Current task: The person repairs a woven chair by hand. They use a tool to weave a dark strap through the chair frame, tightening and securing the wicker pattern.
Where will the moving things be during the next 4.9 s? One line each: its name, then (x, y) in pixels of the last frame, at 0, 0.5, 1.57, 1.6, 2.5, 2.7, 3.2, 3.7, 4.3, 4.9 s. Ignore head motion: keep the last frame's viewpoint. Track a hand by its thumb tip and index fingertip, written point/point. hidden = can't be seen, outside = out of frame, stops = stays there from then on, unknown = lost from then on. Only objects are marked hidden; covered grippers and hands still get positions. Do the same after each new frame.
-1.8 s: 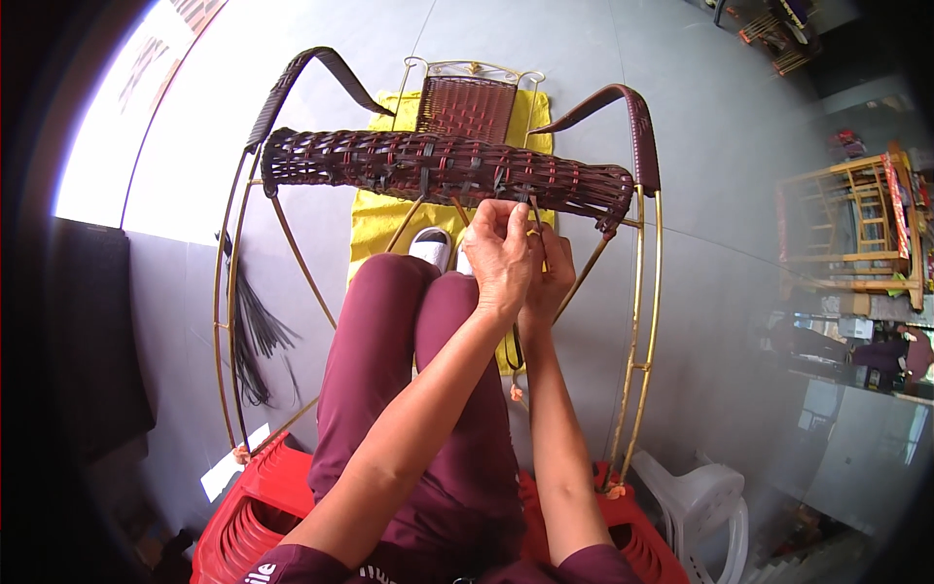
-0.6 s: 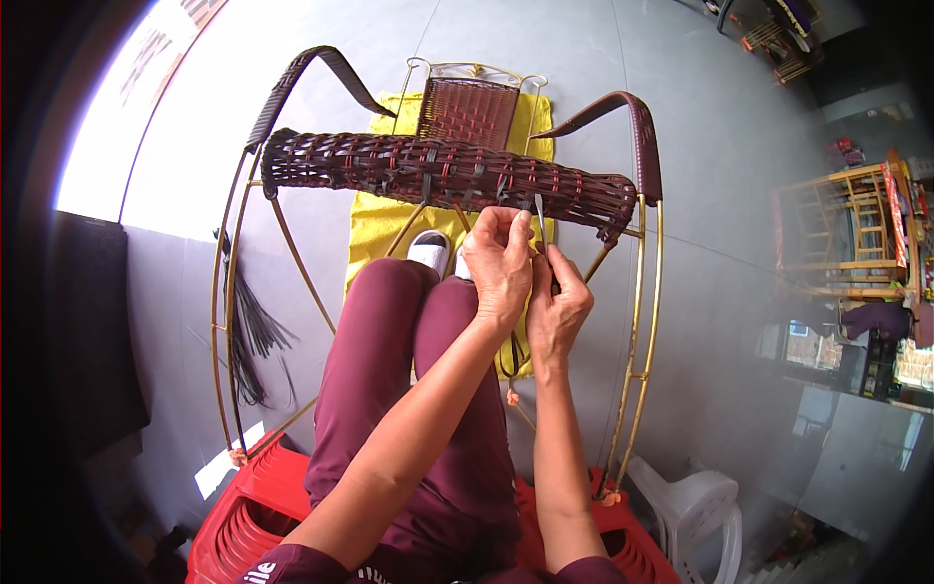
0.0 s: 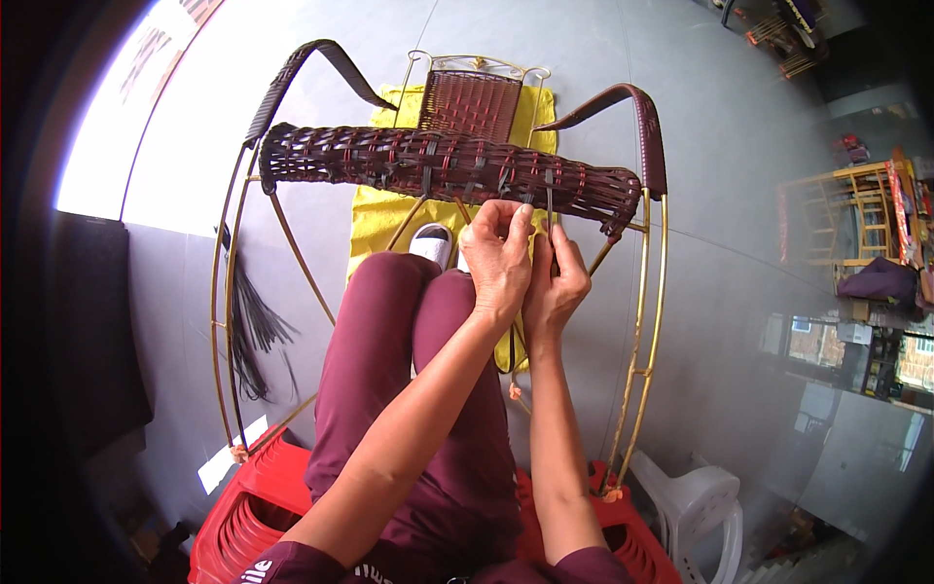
screwdriver with yellow-black handle: (550, 231) (551, 243) (551, 246) (551, 246) (545, 252) (545, 256) (567, 248) (574, 225) (575, 218) (569, 211)
right hand: (548, 240)/(552, 227) (550, 259)/(559, 245) (549, 259)/(556, 244) (550, 259)/(557, 244) (541, 268)/(548, 253) (543, 272)/(550, 256) (566, 263)/(574, 245) (579, 248)/(582, 225) (585, 235)/(584, 215) (599, 224)/(592, 209)

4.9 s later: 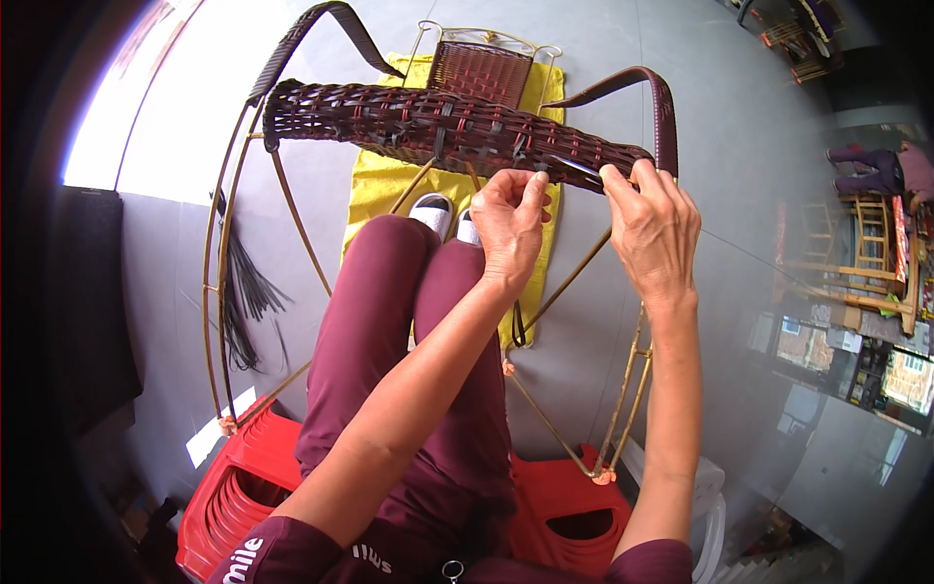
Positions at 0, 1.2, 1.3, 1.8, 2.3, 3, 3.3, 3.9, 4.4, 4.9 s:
screwdriver with yellow-black handle: (593, 174) (599, 167) (598, 168) (598, 165) (611, 159) (614, 162) (612, 169) (616, 129) (596, 131) (614, 119)
dark weaving strap: (518, 318) (532, 320) (531, 320) (524, 315) (560, 224) (556, 222) (556, 228) (562, 178) (543, 180) (529, 231)
left hand: (543, 174)/(541, 186) (550, 174)/(549, 186) (550, 174)/(549, 187) (545, 178)/(531, 181) (558, 153)/(571, 140) (559, 151)/(565, 143) (553, 147)/(562, 139) (620, 58)/(633, 44) (537, 231)/(519, 219) (492, 301)/(516, 325)
right hand: (622, 189)/(617, 173) (618, 175)/(623, 175) (615, 176)/(621, 174) (612, 172)/(624, 176) (624, 168)/(637, 174) (622, 170)/(637, 175) (622, 178)/(633, 183) (575, 142)/(580, 127) (555, 139)/(563, 148) (569, 129)/(575, 138)

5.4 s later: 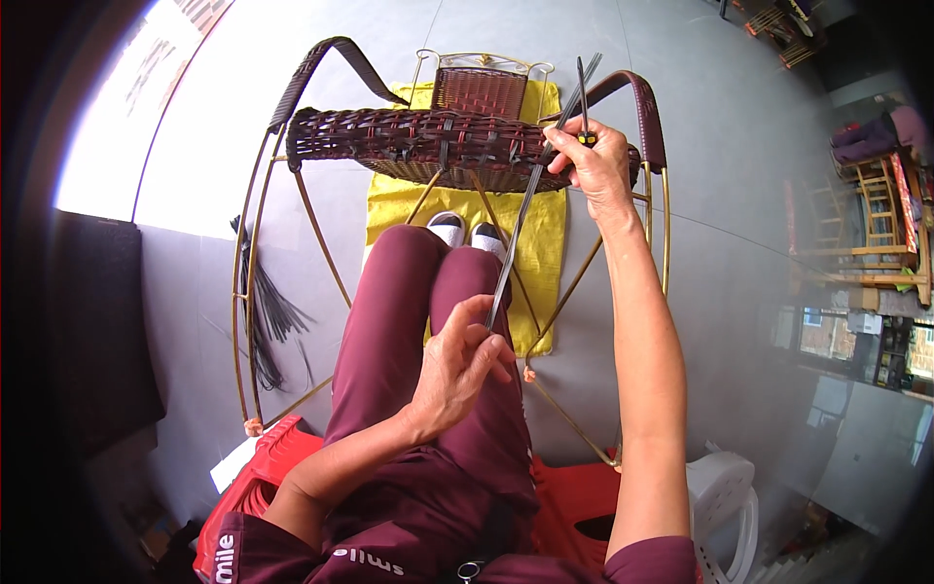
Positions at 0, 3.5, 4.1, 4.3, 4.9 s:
screwdriver with yellow-black handle: (585, 120) hidden hidden (808, 402) (587, 340)
dark weaving strap: (520, 226) (597, 45) (516, 235) (580, 404) (454, 402)
left hand: (497, 334)/(501, 314) (548, 99)/(544, 118) (534, 254)/(533, 257) (491, 392)/(489, 385) (431, 327)/(440, 314)

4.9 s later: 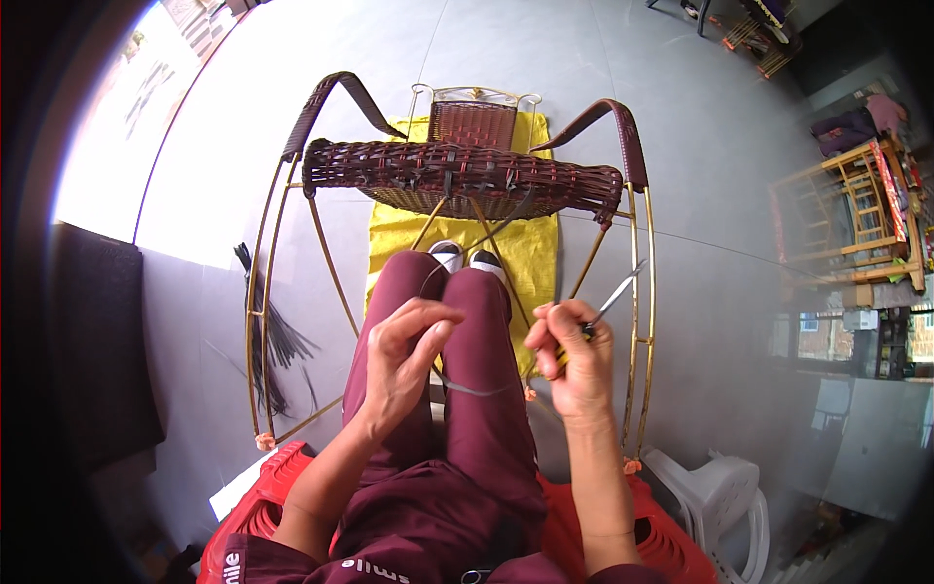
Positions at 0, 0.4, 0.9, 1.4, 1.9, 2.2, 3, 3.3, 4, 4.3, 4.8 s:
screwdriver with yellow-black handle: (587, 330) (563, 313) (576, 225) (558, 222) (572, 232) (577, 213) (566, 180) (573, 176) (579, 170) (580, 172) (552, 240)
dark weaving strap: (474, 391) (492, 375) (487, 280) (496, 238) (514, 281) (517, 293) (503, 314) stops
left hand: (451, 328)/(457, 317) (521, 291)/(530, 295) (495, 200)/(504, 213) (511, 155)/(519, 170) (542, 167)/(545, 177) (540, 181)/(541, 191) (526, 189)/(527, 196) stops
right hand: (557, 310)/(542, 313) (526, 301)/(518, 305) (581, 238)/(574, 229) (559, 231)/(554, 211) (574, 246)/(572, 226) (579, 228)/(578, 210) (586, 200)/(579, 185) (592, 182)/(583, 174) (601, 171)/(585, 171) (599, 173)/(586, 175) (574, 223)/(563, 226)

